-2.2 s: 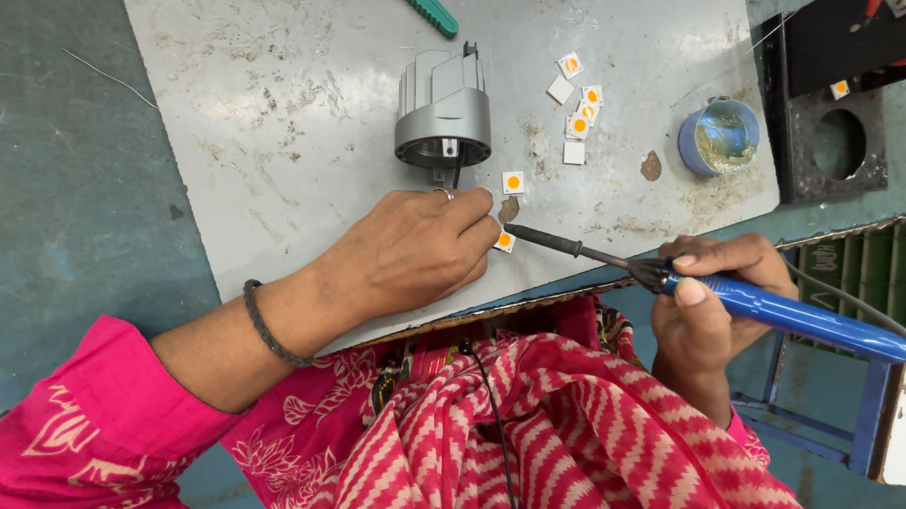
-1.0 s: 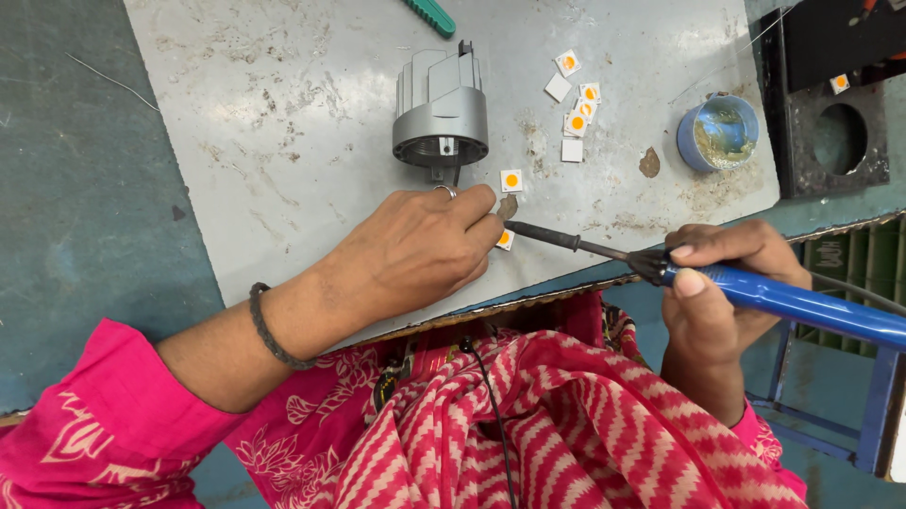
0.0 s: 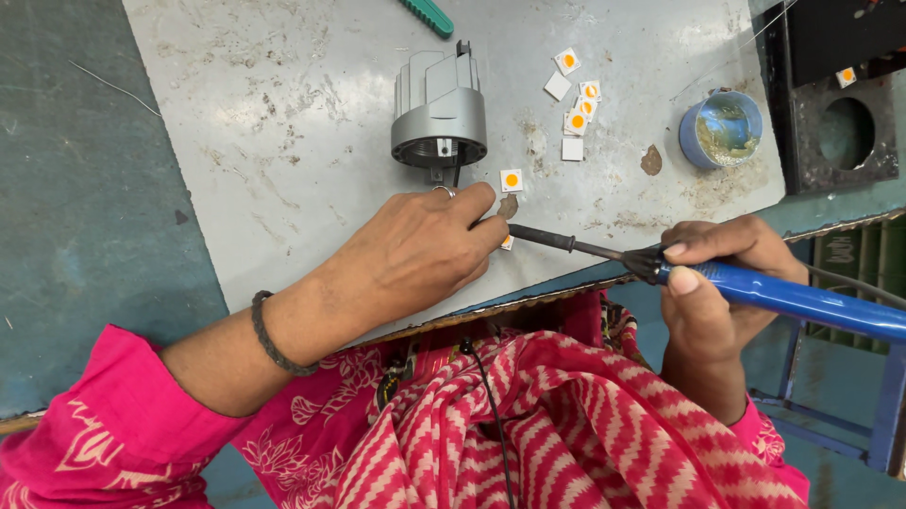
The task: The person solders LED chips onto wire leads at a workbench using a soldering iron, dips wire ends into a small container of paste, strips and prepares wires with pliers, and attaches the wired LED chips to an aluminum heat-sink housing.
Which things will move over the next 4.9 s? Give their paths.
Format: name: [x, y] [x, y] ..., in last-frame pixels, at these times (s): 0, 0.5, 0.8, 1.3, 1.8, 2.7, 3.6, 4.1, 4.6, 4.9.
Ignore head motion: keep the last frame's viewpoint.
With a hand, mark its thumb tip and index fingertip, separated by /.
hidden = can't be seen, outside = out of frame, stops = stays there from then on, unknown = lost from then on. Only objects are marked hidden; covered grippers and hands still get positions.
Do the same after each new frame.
blue soldering iron: [697, 274] [691, 273] [691, 273] [706, 268] [732, 264] [592, 171] [570, 196] [569, 196] [601, 211] [719, 266]
white square LED chip with yellow center: [505, 242] [505, 242] [505, 242] [505, 238] [504, 237] [498, 211] [500, 235] [502, 236] [499, 241] [503, 245]
left hand: [481, 242]/[479, 235] [480, 246]/[475, 239] [481, 249]/[477, 236] [482, 247]/[483, 232] [480, 252]/[487, 229] [467, 196]/[466, 183] [469, 226]/[472, 210] [469, 229]/[473, 212] [469, 243]/[463, 230] [472, 246]/[459, 234]
right hand: [682, 265]/[689, 258] [673, 266]/[678, 262] [671, 263]/[676, 259] [697, 258]/[702, 249] [731, 259]/[731, 235] [555, 191]/[573, 171] [525, 223]/[559, 194] [519, 231]/[557, 199] [574, 233]/[600, 192] [748, 272]/[726, 237]

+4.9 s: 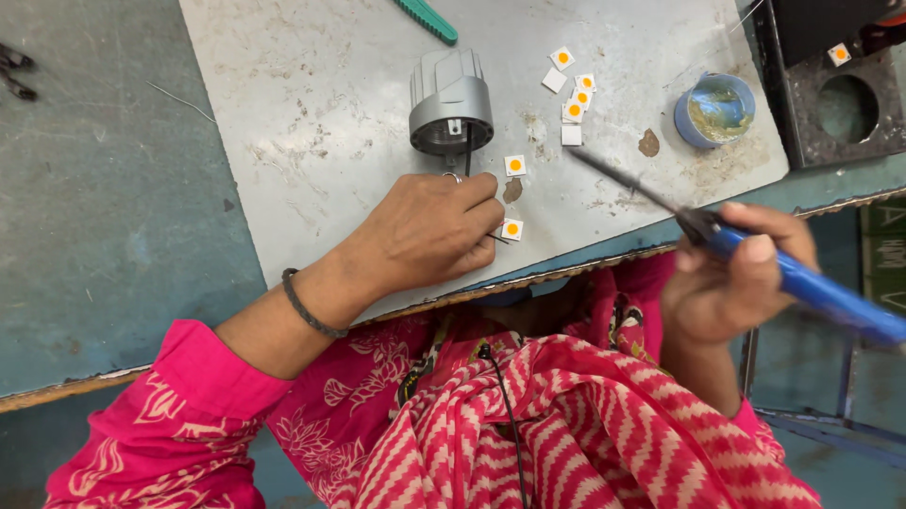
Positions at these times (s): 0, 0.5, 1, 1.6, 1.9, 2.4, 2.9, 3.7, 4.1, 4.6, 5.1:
blue soldering iron: [731, 243] [697, 242] [696, 238] [696, 235] [708, 239] [696, 240] [696, 237] [702, 236] [700, 236] [695, 237] [712, 232]
right hand: [758, 245]/[736, 216] [704, 226]/[692, 229] [693, 222]/[681, 228] [689, 223]/[675, 224] [705, 227]/[687, 228] [691, 229]/[678, 229] [689, 226]/[678, 226] [701, 223]/[686, 224] [695, 221]/[683, 225] [691, 224]/[679, 227] [715, 219]/[701, 223]

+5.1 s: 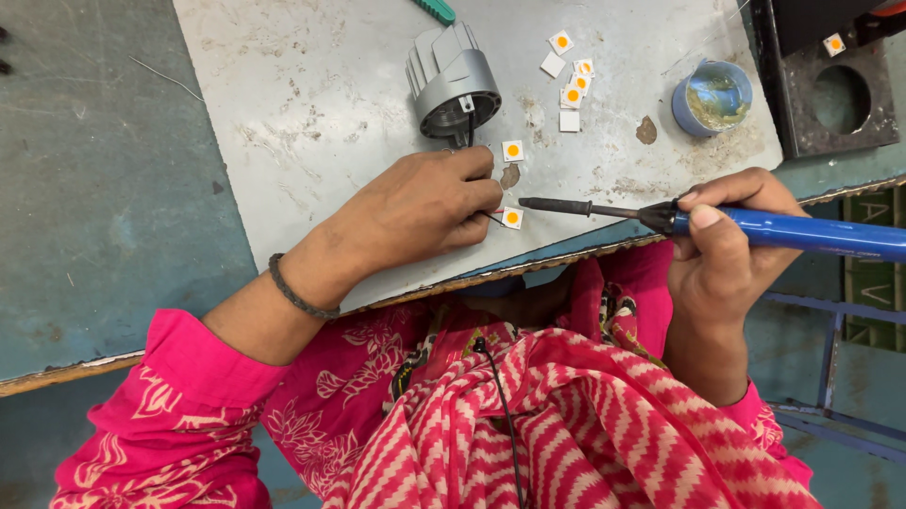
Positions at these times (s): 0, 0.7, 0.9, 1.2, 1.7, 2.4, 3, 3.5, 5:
blue soldering iron: [708, 223] [623, 185] [571, 184] [572, 172] [560, 179] [556, 190] [554, 194] [557, 198] [545, 203]
white square LED chip with yellow center: [512, 218] [512, 218] [513, 219] [505, 218] [509, 213] [504, 216] [507, 219] [506, 219] [488, 224]
left hand: [483, 221]/[482, 207] [483, 220]/[481, 206] [482, 220]/[482, 206] [484, 212]/[480, 195] [484, 216]/[495, 198] [479, 225]/[489, 209] [483, 225]/[490, 210] [483, 216]/[484, 208] [472, 208]/[463, 199]
right hand: [712, 210]/[697, 214] [581, 219]/[612, 184] [527, 232]/[558, 193] [512, 225]/[558, 179] [505, 222]/[547, 182] [498, 226]/[540, 203] [487, 232]/[541, 201] [489, 234]/[544, 206] [490, 236]/[527, 215]

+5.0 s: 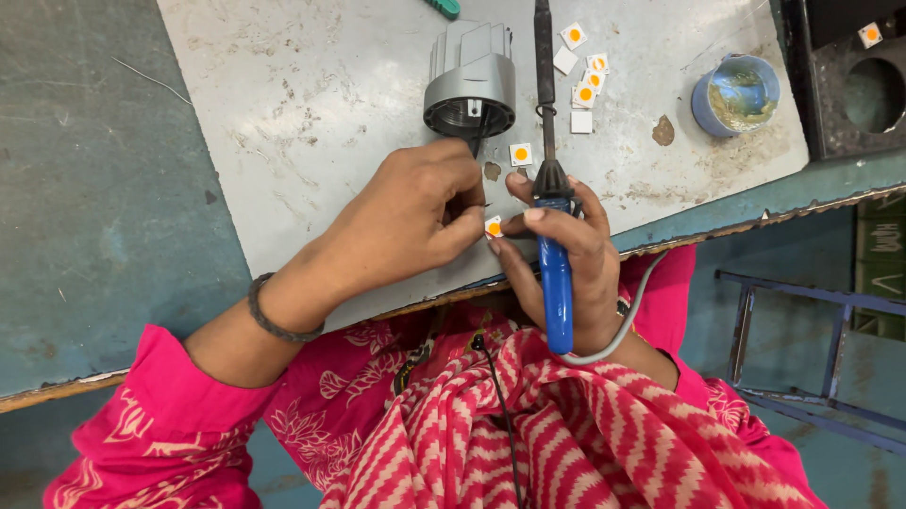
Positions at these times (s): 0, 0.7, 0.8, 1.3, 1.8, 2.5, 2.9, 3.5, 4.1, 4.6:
blue soldering iron: [552, 206] [561, 191] [560, 191] [560, 192] [563, 190] [565, 184] stops
finned aluminum heat-sink housing with wire leads: [470, 82] [467, 82] [467, 84] [468, 82] [470, 80] [495, 79] [499, 79] [499, 83] [517, 92] [518, 92]
white square LED chip with yellow center: [493, 228] [494, 218] [493, 219] [495, 217] [497, 216] stops
left hand: [476, 210]/[467, 201] [478, 214]/[480, 203] [477, 218]/[482, 204] [480, 217]/[483, 198] [483, 210]/[480, 196] [485, 199]/[478, 187] [489, 202]/[481, 188] [486, 200]/[473, 194] [487, 206]/[480, 195] [488, 215]/[474, 204]
right hand: [495, 239]/[534, 221] [500, 231]/[548, 197] [500, 231]/[546, 197] [500, 230]/[546, 196] [503, 227]/[549, 195] stops

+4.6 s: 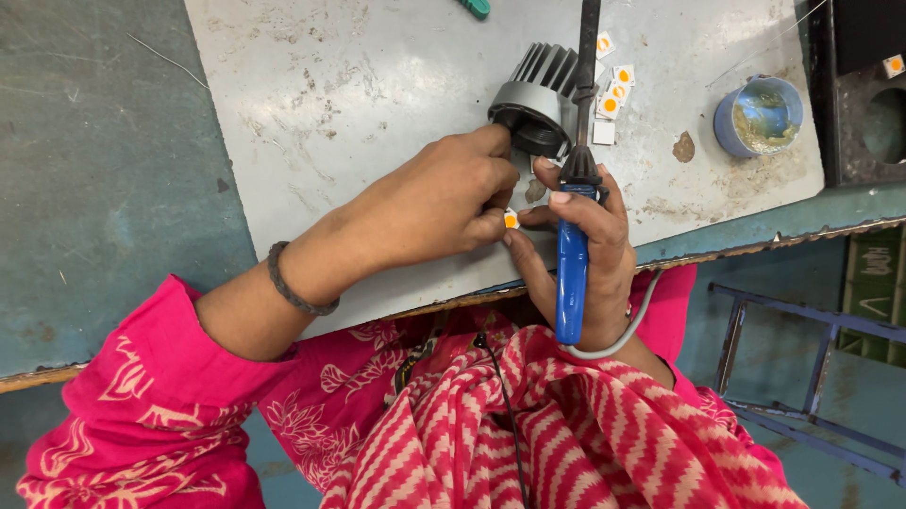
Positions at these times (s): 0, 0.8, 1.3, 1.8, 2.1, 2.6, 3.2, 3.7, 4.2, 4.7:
blue soldering iron: [578, 192] [766, 260] [721, 250] [707, 244] [702, 248] [702, 249] [731, 255] [704, 252] [698, 247] [698, 247]
right hand: [511, 232]/[563, 201] [760, 303]/[794, 248] [729, 231]/[718, 234] [706, 218]/[692, 226] [706, 221]/[691, 227] [704, 223]/[684, 233] [739, 227]/[720, 228] [707, 229]/[687, 233] [697, 224]/[679, 228] [700, 225]/[681, 229]

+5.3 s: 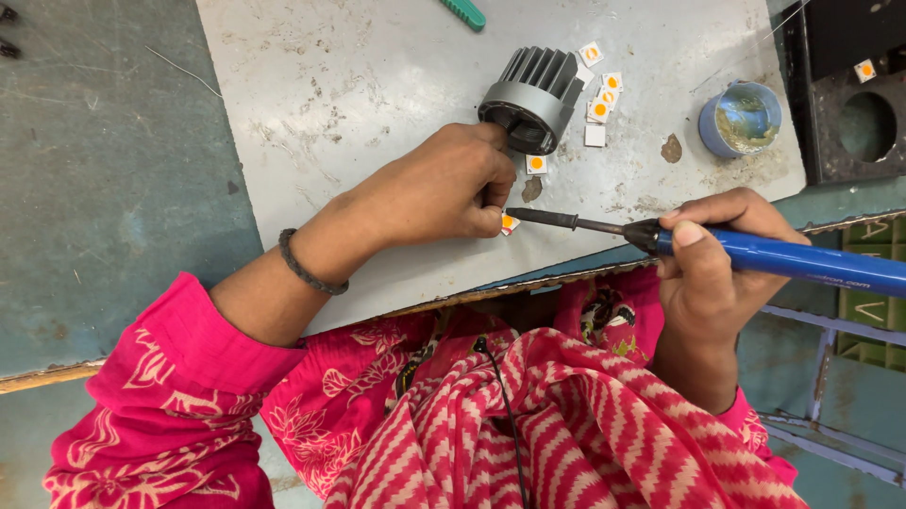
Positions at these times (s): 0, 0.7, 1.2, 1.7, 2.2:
blue soldering iron: [694, 243] [707, 241] [759, 253] outside outside
finned aluminum heat-sink housing with wire leads: [531, 100] [529, 99] [526, 97] [492, 104] [460, 50]
white square LED chip with yellow center: [508, 222] [508, 220] [503, 218] [473, 210] outside
left hand: [491, 217]/[479, 209] [492, 217]/[480, 207] [487, 216]/[477, 203] [455, 199]/[451, 195] outside
right hand: [696, 220]/[677, 226] [709, 217]/[689, 226] [800, 229]/[773, 223] outside outside

